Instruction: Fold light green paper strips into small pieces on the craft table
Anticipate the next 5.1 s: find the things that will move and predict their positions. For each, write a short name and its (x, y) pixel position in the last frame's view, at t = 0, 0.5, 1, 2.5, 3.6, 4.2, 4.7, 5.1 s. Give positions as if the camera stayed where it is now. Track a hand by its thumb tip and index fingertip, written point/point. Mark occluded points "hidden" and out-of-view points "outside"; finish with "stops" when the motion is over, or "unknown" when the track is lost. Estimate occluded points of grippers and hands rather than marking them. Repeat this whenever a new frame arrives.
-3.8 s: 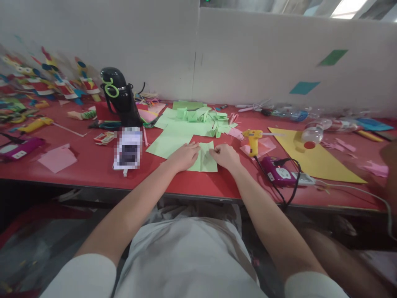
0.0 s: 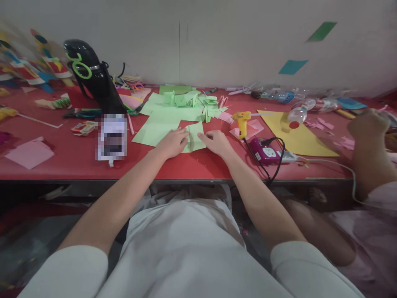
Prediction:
light green folding paper: (192, 138) (193, 138) (192, 137) (179, 135) (189, 119) (193, 134) (195, 129) (193, 132)
left hand: (188, 138)/(191, 132) (189, 139)/(191, 133) (189, 139)/(190, 132) (190, 115)/(185, 120) (186, 118)/(185, 114) (192, 120)/(192, 122) (199, 124)/(196, 117) (197, 119)/(195, 117)
right hand: (198, 134)/(209, 143) (202, 141)/(208, 146) (200, 142)/(211, 147) (188, 123)/(193, 119) (199, 114)/(199, 113) (203, 119)/(201, 121) (200, 112)/(200, 117) (199, 114)/(199, 120)

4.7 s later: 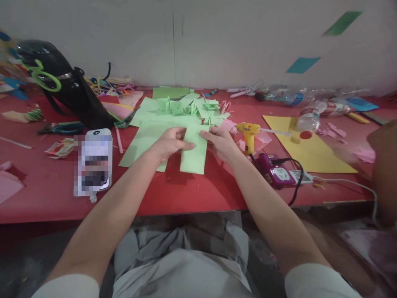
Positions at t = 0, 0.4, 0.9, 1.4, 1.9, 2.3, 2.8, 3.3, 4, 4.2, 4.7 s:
light green folding paper: (194, 149) (192, 153) (191, 152) (191, 151) (195, 150) (194, 150) (195, 150) (197, 145) (196, 145) (195, 143) (201, 137)
left hand: (199, 145)/(195, 133) (197, 138)/(194, 133) (198, 135)/(192, 131) (199, 135)/(192, 132) (192, 127)/(186, 135) (190, 128)/(185, 133) (188, 122)/(182, 130) (187, 119)/(189, 128) (193, 126)/(184, 140) (192, 127)/(182, 142) (197, 136)/(191, 139)
right hand: (200, 131)/(200, 134) (199, 133)/(199, 137) (201, 130)/(200, 139) (201, 130)/(200, 139) (203, 128)/(206, 140) (201, 131)/(203, 140) (202, 129)/(205, 139) (206, 126)/(207, 135) (205, 125)/(207, 135) (207, 124)/(208, 133) (216, 118)/(214, 127)

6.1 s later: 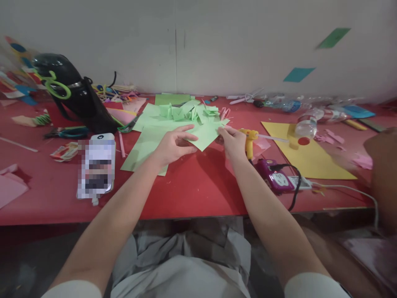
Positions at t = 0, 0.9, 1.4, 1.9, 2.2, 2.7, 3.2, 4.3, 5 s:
light green folding paper: (204, 133) (193, 165) (194, 168) (194, 168) (193, 167) (194, 166) (194, 166) (192, 155) (186, 156)
left hand: (198, 149)/(199, 141) (195, 146)/(192, 144) (195, 148)/(193, 146) (195, 148)/(193, 147) (195, 146)/(199, 139) (196, 143)/(200, 139) (197, 143)/(200, 139) (192, 135)/(185, 139) (188, 135)/(184, 136)
right hand: (218, 127)/(218, 132) (198, 143)/(198, 148) (196, 144)/(198, 149) (197, 145)/(199, 150) (197, 143)/(201, 151) (197, 142)/(200, 149) (197, 142)/(199, 147) (204, 134)/(204, 140) (201, 136)/(202, 142)

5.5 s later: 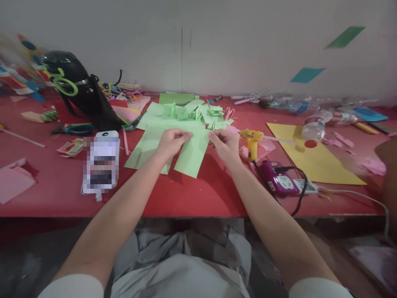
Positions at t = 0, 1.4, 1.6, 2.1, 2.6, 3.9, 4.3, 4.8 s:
light green folding paper: (193, 151) (195, 163) (192, 165) (191, 169) (176, 156) (191, 135) (197, 139) (197, 152)
left hand: (194, 133)/(190, 138) (193, 152)/(191, 156) (192, 153)/(191, 156) (191, 156)/(191, 159) (174, 145)/(172, 147) (166, 135)/(167, 134) (191, 137)/(188, 138) (199, 144)/(195, 142)
right hand: (208, 132)/(209, 140) (200, 149)/(199, 148) (200, 154)/(200, 154) (202, 159)/(203, 162) (204, 144)/(202, 147) (217, 133)/(216, 138) (216, 127)/(212, 133) (202, 140)/(198, 136)

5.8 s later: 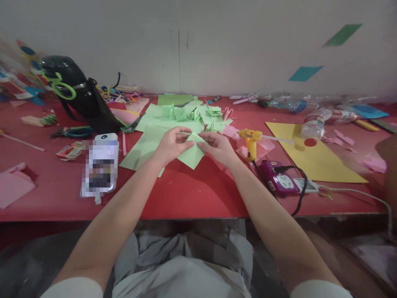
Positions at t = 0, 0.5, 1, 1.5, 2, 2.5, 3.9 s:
light green folding paper: (192, 151) (192, 150) (192, 152) (195, 157) (195, 158) (195, 159) (198, 145)
left hand: (196, 142)/(192, 133) (191, 138)/(193, 136) (191, 142)/(192, 136) (197, 147)/(197, 142) (196, 148)/(196, 145) (197, 148)/(196, 147) (194, 137)/(192, 136)
right hand: (197, 144)/(196, 137) (198, 145)/(199, 140) (197, 145)/(199, 142) (198, 141)/(199, 143) (198, 142)/(200, 145) (199, 141)/(201, 145) (194, 154)/(193, 142)

